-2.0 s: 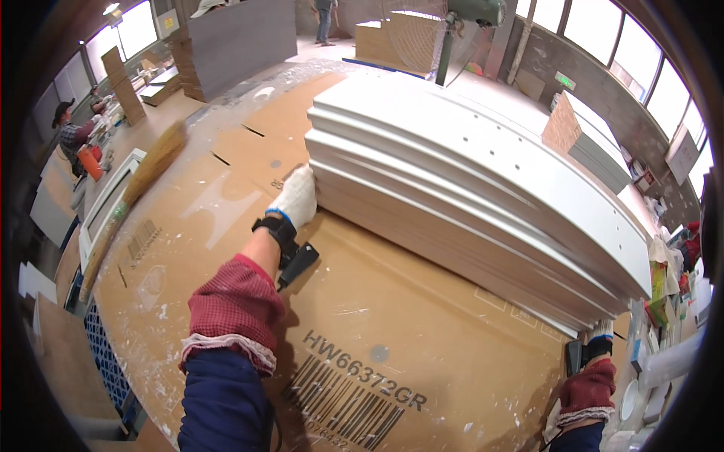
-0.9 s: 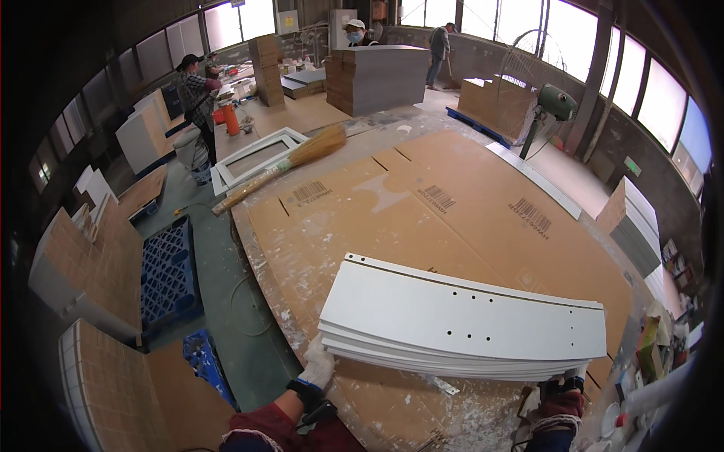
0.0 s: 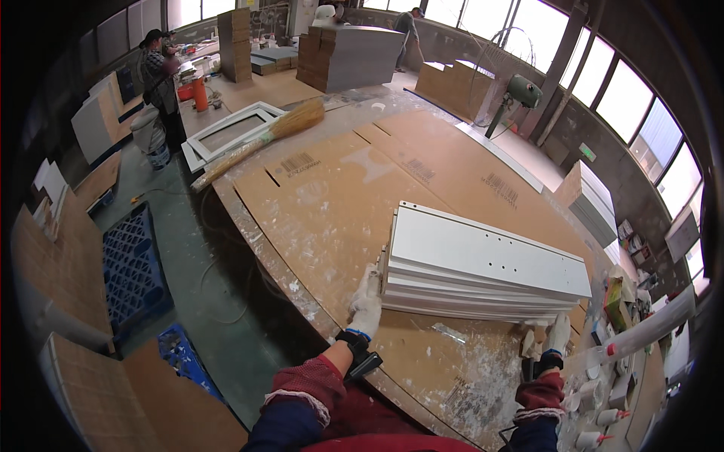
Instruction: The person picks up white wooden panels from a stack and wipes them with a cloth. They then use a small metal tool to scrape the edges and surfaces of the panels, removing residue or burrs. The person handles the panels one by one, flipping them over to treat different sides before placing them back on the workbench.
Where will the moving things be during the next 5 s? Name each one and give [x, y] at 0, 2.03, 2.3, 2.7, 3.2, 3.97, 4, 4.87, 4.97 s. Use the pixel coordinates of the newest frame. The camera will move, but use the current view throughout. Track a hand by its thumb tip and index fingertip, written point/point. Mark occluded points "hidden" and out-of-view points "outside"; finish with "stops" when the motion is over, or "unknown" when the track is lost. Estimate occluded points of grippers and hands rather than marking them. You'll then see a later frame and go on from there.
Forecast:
stack of white wooden panels: [484, 282] [474, 257] stops
white wooden panel: [492, 254] [503, 257] [503, 257] [503, 257] [503, 257] [503, 257] [512, 256] [503, 261] [517, 261]
cream wiping cloth: [532, 339] [536, 344] [525, 349] [451, 222] [573, 267] [457, 222] [461, 224] [525, 249] [552, 263]
left hand: [376, 291]/[373, 275] [376, 234]/[361, 217] [380, 229]/[365, 212] [379, 237]/[370, 219] [387, 235]/[371, 214] [376, 233]/[367, 223] [379, 231]/[368, 220] [457, 283]/[458, 235] [459, 285]/[457, 234]
right hand: [563, 312]/[556, 313] [520, 363]/[537, 348] [524, 353]/[525, 346] [407, 245]/[410, 221] [572, 267]/[580, 258] [432, 240]/[432, 215] [442, 238]/[443, 215] [511, 264]/[517, 240] [543, 272]/[548, 252]

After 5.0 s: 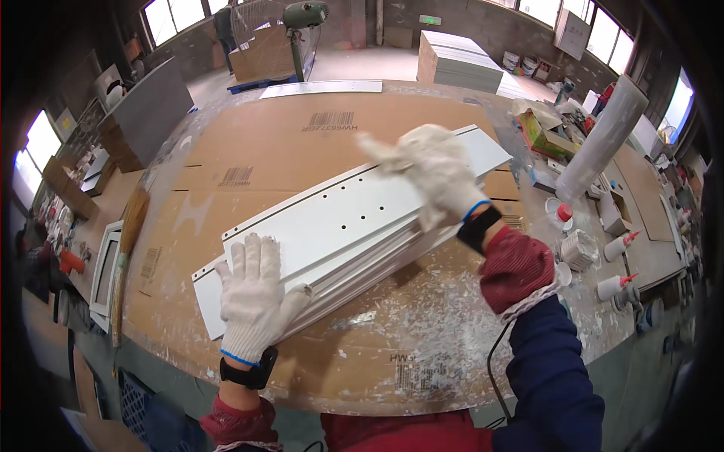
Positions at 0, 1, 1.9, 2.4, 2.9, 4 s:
white wooden panel: [362, 206] [381, 241] [341, 313] [341, 314] [363, 310] [383, 356]
cream wiping cloth: [421, 164] [511, 173] [405, 229] outside [457, 282] [440, 338]
left hand: [302, 291]/[262, 244] [268, 383]/[265, 367] [249, 409]/[267, 378] [245, 407]/[266, 379] [293, 405]/[304, 388] outside
right hand: [419, 181]/[409, 155] [512, 142]/[508, 138] [418, 226]/[397, 190] [378, 441]/[354, 429] [481, 261]/[482, 230] [458, 320]/[448, 298]

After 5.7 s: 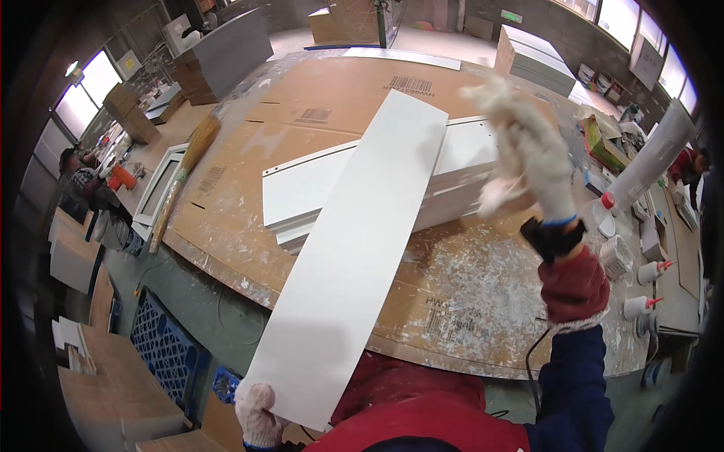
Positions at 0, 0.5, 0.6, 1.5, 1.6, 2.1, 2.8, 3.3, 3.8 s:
white wooden panel: [362, 243] [360, 267] [378, 269] [365, 275] [377, 268] [375, 254] [356, 223] [365, 241] [373, 229]
cream wiping cloth: [507, 147] [350, 209] [430, 116] [400, 207] [481, 138] [521, 246] [528, 248] stops
small metal scraper blade: hidden hidden hidden hidden hidden hidden [422, 253] [410, 275] [409, 226]
left hand: [264, 386]/[271, 361] [285, 381]/[297, 361] [284, 377]/[297, 358] [281, 369]/[290, 373] [282, 366]/[291, 376] [284, 374]/[293, 353] [258, 359]/[271, 340] [277, 365]/[284, 346] [285, 362]/[289, 350]
right hand: [519, 133]/[514, 106] [382, 213]/[364, 199] [431, 136]/[421, 118] [419, 231]/[407, 211] [474, 158]/[475, 149] [520, 237]/[527, 209] [427, 262]/[431, 249] [417, 287]/[418, 282] [437, 254]/[429, 238]

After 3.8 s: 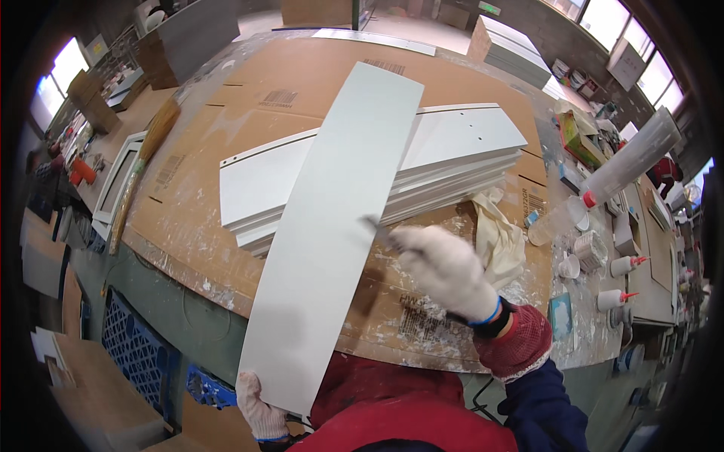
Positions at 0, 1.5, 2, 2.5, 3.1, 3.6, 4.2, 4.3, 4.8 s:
white wooden panel: [334, 226] [340, 236] [344, 237] [343, 237] [325, 271] [309, 291] [321, 294] [322, 296] [323, 310]
small metal scraper blade: [377, 227] [450, 78] [326, 304] [411, 85] hidden hidden [354, 278] [353, 284] [331, 415]
left hand: [254, 375]/[255, 360] [226, 378]/[238, 368] [226, 378]/[233, 354] [236, 368]/[246, 369] [241, 354]/[260, 328] [232, 359]/[256, 331] [261, 362]/[277, 333] [262, 365]/[279, 336] [259, 374]/[281, 348]
right hand: [408, 257]/[399, 240] [466, 95]/[470, 93] [368, 307]/[366, 300] [423, 103]/[423, 96] [335, 383]/[320, 379] [376, 398]/[352, 395] [392, 290]/[369, 279] [393, 297]/[369, 284] [369, 411]/[348, 405]

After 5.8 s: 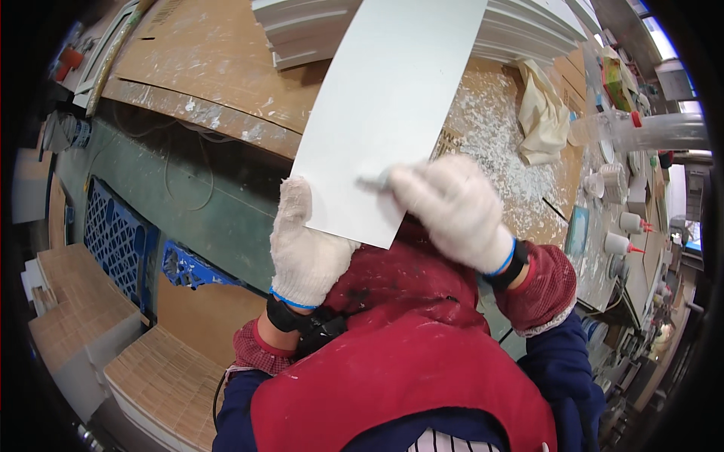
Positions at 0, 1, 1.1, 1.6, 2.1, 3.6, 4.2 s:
white wooden panel: [396, 79] [399, 82] [395, 80] [399, 87] [400, 87] [402, 62] [411, 52]
small metal scraper blade: [373, 182] [429, 99] [415, 123] [410, 226] [433, 152] outside outside
left hand: [278, 183]/[322, 153] [283, 183]/[324, 156] [283, 183]/[324, 155] [288, 181]/[326, 154] [274, 177]/[348, 151] [302, 244]/[309, 245] [295, 230]/[296, 243]
right hand: [407, 199]/[399, 185] [460, 126]/[450, 107] [442, 142]/[435, 125] [436, 235]/[427, 225] [456, 177]/[455, 165] [488, 5]/outside [513, 2]/outside

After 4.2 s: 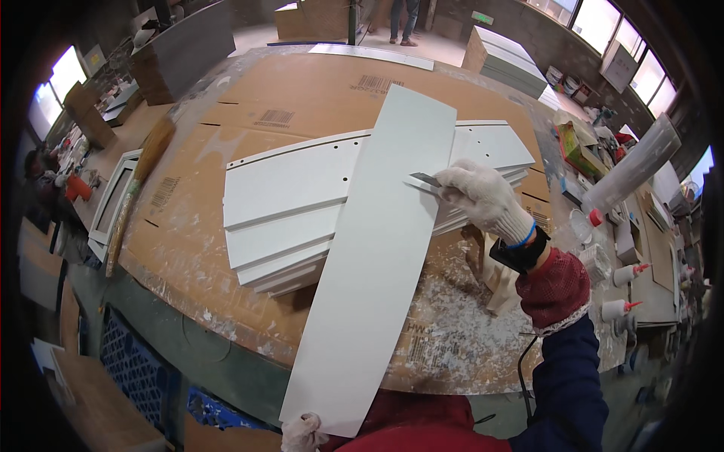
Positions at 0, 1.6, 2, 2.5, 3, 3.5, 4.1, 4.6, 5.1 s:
white wooden panel: [379, 249] [324, 231] [326, 231] [340, 248] [347, 246] [352, 248] [356, 251] [361, 249] [364, 251]
small metal scraper blade: [425, 179] [532, 320] hidden hidden hidden hidden hidden hidden hidden
small blue sanding block: [538, 235] [538, 235] [539, 229] [540, 218] [542, 204] [504, 142] [484, 131] [481, 134] [486, 121]
left hand: [313, 414]/[315, 420] [246, 386]/[254, 372] [233, 394]/[242, 378] [238, 405]/[248, 386] [238, 404]/[246, 388] [239, 405]/[248, 390] [239, 409]/[251, 396] [245, 407]/[258, 389] [255, 401]/[261, 389]
right hand: [454, 180]/[446, 173] [528, 322]/[533, 312] [524, 239]/[528, 231] [518, 218]/[520, 216] [559, 193]/[546, 180] [510, 142]/[509, 117] [490, 129]/[487, 106] [486, 128]/[483, 110] [498, 117]/[491, 116]

